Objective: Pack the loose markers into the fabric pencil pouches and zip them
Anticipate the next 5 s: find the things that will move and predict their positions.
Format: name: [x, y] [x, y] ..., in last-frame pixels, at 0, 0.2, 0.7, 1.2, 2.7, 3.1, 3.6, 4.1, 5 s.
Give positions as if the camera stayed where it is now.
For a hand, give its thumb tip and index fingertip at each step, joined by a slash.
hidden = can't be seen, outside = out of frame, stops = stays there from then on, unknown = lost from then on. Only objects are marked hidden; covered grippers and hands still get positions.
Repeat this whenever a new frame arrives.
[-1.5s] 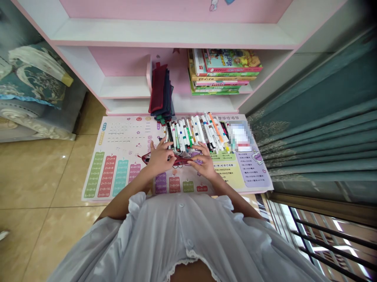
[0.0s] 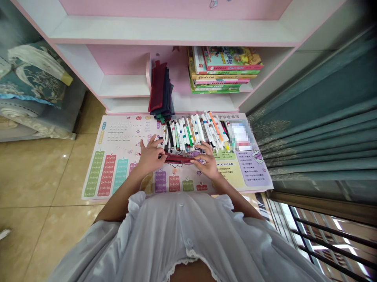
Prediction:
dark red mesh pencil pouch: [171, 158] [170, 158] [169, 158] [168, 158] [167, 159] [167, 159] [166, 159] [166, 158] [160, 164]
left hand: [164, 155]/[163, 160] [163, 156]/[162, 160] [159, 155]/[158, 160] [157, 156]/[156, 160] [148, 155]/[147, 159] [143, 154]/[142, 158] [140, 154]/[139, 158] [139, 152]/[138, 157] [147, 165]/[147, 160]

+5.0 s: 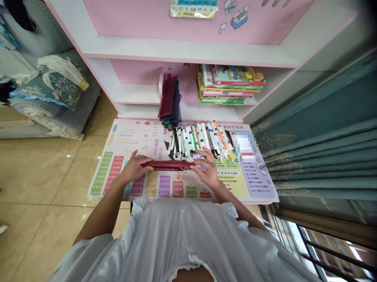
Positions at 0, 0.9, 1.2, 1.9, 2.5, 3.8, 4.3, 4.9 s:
dark red mesh pencil pouch: [168, 165] [150, 127] [154, 122] stops
dark red mesh pencil pouch: [168, 96] [168, 96] [168, 96] [168, 92] [168, 92] [177, 165] [178, 163] [172, 165]
left hand: [153, 168]/[154, 163] [145, 132]/[145, 138] [150, 127]/[148, 131] [171, 106]/[159, 105] [168, 108]/[157, 100] [157, 167]/[163, 162] [175, 165]/[174, 160] [198, 164]/[195, 166]
right hand: [191, 165]/[193, 164] [184, 171]/[181, 170] [181, 172]/[178, 171] [181, 170]/[178, 171] [182, 170]/[179, 170] [199, 166]/[201, 166] [196, 167]/[197, 165] [197, 167]/[195, 164]

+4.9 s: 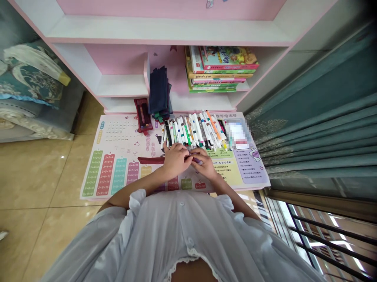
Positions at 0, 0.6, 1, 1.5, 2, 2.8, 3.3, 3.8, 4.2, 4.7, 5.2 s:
dark red mesh pencil pouch: [164, 160] [164, 159] [164, 160] [165, 160] [166, 160] [172, 159] [172, 159] [170, 159] stops
left hand: [191, 157]/[188, 159] [183, 157]/[182, 160] [181, 157]/[179, 162] [179, 158]/[178, 163] [177, 158]/[175, 163] [172, 156]/[170, 162] [170, 157]/[169, 162] [167, 155]/[166, 160] [165, 155]/[163, 160] [161, 155]/[160, 160] [158, 154]/[156, 159]

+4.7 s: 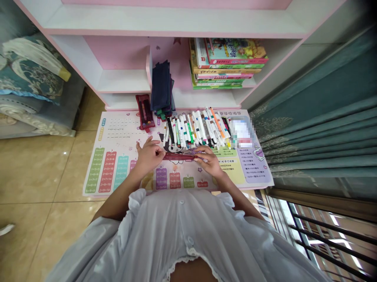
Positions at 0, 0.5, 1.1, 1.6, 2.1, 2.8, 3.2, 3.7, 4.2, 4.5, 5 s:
left hand: [163, 153]/[162, 157] [160, 152]/[158, 156] [156, 152]/[154, 156] [166, 158]/[160, 156] [161, 156]/[161, 158] [155, 155]/[154, 159] [152, 154]/[152, 158] [149, 154]/[149, 157] [147, 154]/[147, 157] stops

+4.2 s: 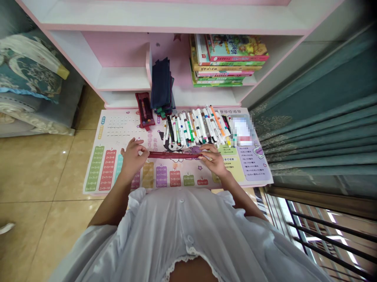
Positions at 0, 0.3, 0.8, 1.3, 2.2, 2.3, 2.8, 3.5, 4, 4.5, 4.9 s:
dark red mesh pencil pouch: [173, 155] [173, 155] [173, 155] [171, 160] [158, 155] [162, 155] [161, 156] [158, 149] stops
white marker with blue band: hidden hidden hidden hidden hidden hidden [208, 125] [208, 123] [207, 124] [190, 132] [156, 144]
left hand: [147, 152]/[147, 156] [146, 151]/[145, 156] [144, 151]/[144, 155] [160, 157]/[159, 155] [153, 157]/[153, 163] [155, 158]/[156, 164] [156, 160]/[156, 165] [154, 151]/[154, 156] stops
right hand: [199, 157]/[199, 156] [199, 157]/[199, 156] [199, 157]/[198, 156] [198, 158]/[196, 157] [172, 154]/[175, 152] [165, 160]/[171, 160] [168, 158]/[171, 162] [210, 131]/[213, 134] [209, 134]/[210, 138] [186, 146]/[189, 153] [163, 158]/[166, 162]

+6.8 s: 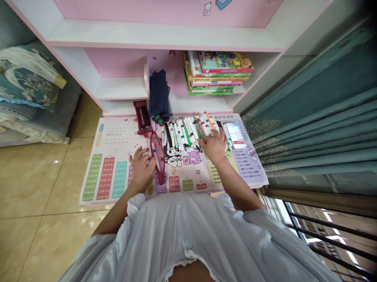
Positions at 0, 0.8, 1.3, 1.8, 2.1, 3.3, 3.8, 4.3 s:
gray marker: [200, 132] [198, 136] [158, 156] [157, 156] [156, 156] hidden hidden hidden
white marker: hidden hidden hidden hidden hidden [175, 140] [156, 154] [157, 153]
right hand: [200, 139]/[203, 143] [200, 143]/[200, 148] [166, 164]/[168, 169] [159, 164]/[160, 163] [160, 161]/[162, 161] [177, 151]/[180, 155] [161, 165]/[163, 166] [160, 165]/[161, 163]

